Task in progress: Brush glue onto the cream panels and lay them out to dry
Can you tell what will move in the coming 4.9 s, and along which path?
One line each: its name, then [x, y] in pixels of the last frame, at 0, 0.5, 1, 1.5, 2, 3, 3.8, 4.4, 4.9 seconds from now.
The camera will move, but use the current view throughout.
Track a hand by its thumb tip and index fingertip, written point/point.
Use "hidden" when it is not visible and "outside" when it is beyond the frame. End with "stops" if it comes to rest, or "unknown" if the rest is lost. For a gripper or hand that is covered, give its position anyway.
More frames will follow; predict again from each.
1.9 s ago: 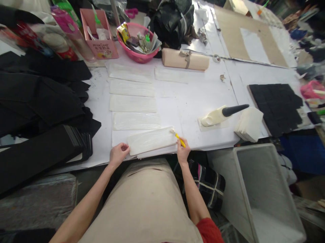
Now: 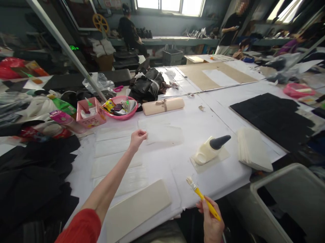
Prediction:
yellow-handled glue brush: [203, 198] [201, 189] [214, 176] [209, 165] [211, 171] [157, 212] [146, 204] [114, 223] [122, 227]
cream panel: [164, 136] [159, 133] stops
left hand: [148, 135]/[145, 135] [142, 136]/[141, 136] [137, 151]/[136, 151] [111, 223]/[106, 228] [111, 226]/[107, 231] [107, 229]/[105, 232] stops
right hand: [204, 200]/[204, 197] [201, 189]/[202, 188] [217, 179]/[218, 177] [207, 164]/[208, 163] [211, 172]/[213, 169] [154, 216]/[159, 209] [146, 208]/[150, 201] [112, 228]/[117, 219] [120, 230]/[127, 221]

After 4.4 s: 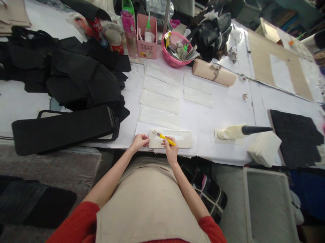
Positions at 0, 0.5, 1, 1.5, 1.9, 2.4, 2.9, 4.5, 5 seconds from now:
yellow-handled glue brush: [165, 138] [169, 142] [163, 148] [163, 149] [197, 151] [173, 151] [168, 146] [202, 155] [204, 153]
cream panel: [171, 139] [171, 139] [170, 139] [170, 139] [170, 139] [170, 139] [171, 139] [172, 139] [184, 136]
right hand: [165, 139]/[165, 137] [171, 143]/[171, 141] [164, 148]/[164, 147] [165, 150]/[165, 149] [196, 151]/[196, 150] [174, 152]/[173, 150] [171, 148]/[169, 147] [201, 157]/[197, 154] [205, 157]/[203, 153]

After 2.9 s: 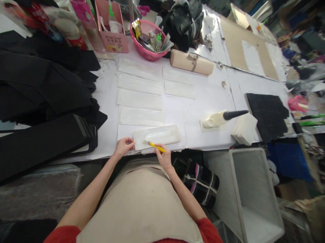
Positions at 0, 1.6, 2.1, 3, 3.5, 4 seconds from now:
yellow-handled glue brush: [154, 146] [190, 148] [191, 145] [213, 152] [212, 148] [209, 142]
cream panel: [157, 137] [159, 137] [170, 133] [204, 118] [198, 104] [188, 103]
right hand: [157, 147]/[156, 146] [188, 149]/[185, 147] [192, 149]/[190, 145] [212, 155]/[213, 152] [212, 149]/[211, 148] [210, 144]/[208, 143]

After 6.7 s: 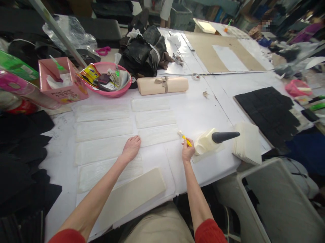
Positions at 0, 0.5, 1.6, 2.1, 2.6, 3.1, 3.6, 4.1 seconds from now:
yellow-handled glue brush: [185, 139] [212, 161] [178, 189] [130, 210] [112, 220] [118, 212] [145, 194] [113, 218]
left hand: [138, 144]/[142, 141] [139, 145]/[141, 143] [101, 216]/[100, 217] [100, 215]/[100, 219] [99, 218]/[98, 219] stops
right hand: [185, 140]/[184, 138] [212, 163]/[212, 160] [179, 193]/[182, 185] [133, 216]/[136, 205] [113, 225]/[117, 213] [115, 217]/[119, 207] [144, 197]/[147, 190] [112, 222]/[117, 211]

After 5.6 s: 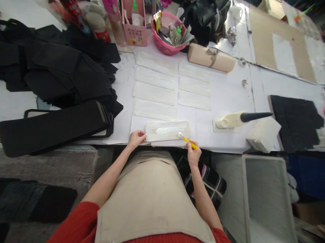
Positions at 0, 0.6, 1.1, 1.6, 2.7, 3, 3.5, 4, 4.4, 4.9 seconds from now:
yellow-handled glue brush: [188, 141] [169, 139] [174, 141] [166, 142] [188, 137] [200, 133] [196, 135] [193, 139] [209, 142] [199, 124]
left hand: [148, 136]/[145, 136] [148, 136]/[145, 136] [148, 135]/[145, 136] [149, 135]/[145, 136] [149, 136]/[145, 136] [149, 135]/[146, 136] [149, 135]/[146, 136] [149, 136]/[145, 137] [145, 137]/[142, 138] [147, 142]/[141, 144]
right hand: [188, 142]/[188, 142] [170, 138]/[170, 138] [177, 140]/[176, 140] [169, 145]/[167, 143] [189, 139]/[187, 137] [198, 135]/[197, 133] [194, 135]/[193, 134] [192, 141]/[192, 137] [205, 145]/[204, 138] [195, 130]/[192, 128]

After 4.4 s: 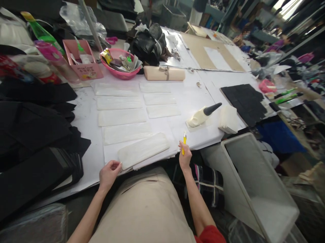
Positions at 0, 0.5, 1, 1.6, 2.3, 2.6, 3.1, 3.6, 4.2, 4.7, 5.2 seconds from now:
yellow-handled glue brush: [184, 143] [174, 130] [190, 137] [198, 141] [197, 139] [196, 139] [191, 137] [205, 127] [200, 124] [203, 130] [166, 143]
cream panel: [144, 151] [146, 152] [170, 122] [179, 121] [172, 124] stops
cream panel: hidden hidden [153, 147] [153, 147] [153, 147] [153, 147] [153, 147] [143, 152] [144, 152] [147, 149] [147, 149]
left hand: [123, 163]/[120, 165] [122, 169]/[117, 174] [165, 125]/[158, 127] [166, 123]/[162, 124] [155, 127]/[155, 128] [153, 127]/[153, 128] [134, 148]/[131, 147] [127, 163]/[118, 167] [122, 163]/[118, 165] [126, 159]/[122, 162] [127, 160]/[125, 163]
right hand: [182, 147]/[179, 142] [172, 136]/[169, 136] [187, 143]/[183, 141] [195, 147]/[191, 143] [194, 146]/[190, 143] [193, 145]/[189, 143] [188, 144]/[184, 140] [207, 127]/[204, 126] [200, 124]/[198, 123] [203, 131]/[201, 128] [170, 142]/[168, 141]

